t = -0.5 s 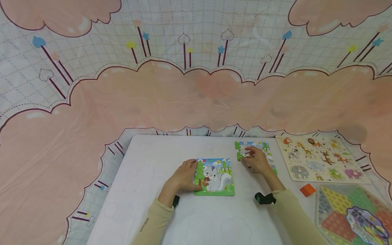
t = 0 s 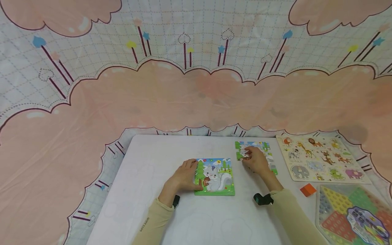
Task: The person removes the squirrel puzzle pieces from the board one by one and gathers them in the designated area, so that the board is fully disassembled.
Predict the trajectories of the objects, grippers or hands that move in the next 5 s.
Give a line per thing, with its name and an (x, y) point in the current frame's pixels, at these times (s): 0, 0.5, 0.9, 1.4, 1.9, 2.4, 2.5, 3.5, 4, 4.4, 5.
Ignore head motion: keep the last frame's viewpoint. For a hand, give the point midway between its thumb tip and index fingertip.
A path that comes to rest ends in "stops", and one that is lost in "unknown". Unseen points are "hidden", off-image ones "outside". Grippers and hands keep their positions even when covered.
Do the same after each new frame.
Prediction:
right hand: (240, 155) (239, 155) (239, 155) (239, 155) (239, 155) (236, 155) (231, 157) (203, 179) (201, 186) stops

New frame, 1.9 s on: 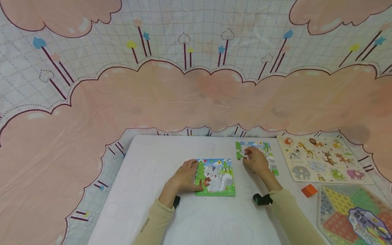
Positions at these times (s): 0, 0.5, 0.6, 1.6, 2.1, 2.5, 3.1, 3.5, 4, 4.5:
right hand: (240, 155) (236, 156) (232, 157) (204, 179) (201, 186) (200, 185) (200, 184) (200, 182) (200, 180) (204, 176)

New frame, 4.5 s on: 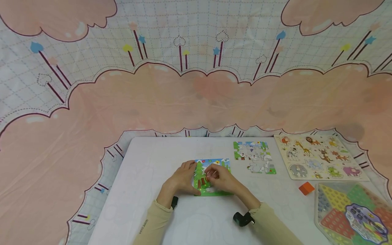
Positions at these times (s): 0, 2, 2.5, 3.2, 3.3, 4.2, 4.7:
tree trunk corner puzzle piece: (203, 183) (242, 167) stops
right hand: (202, 176) (239, 161) (239, 162) (235, 166) stops

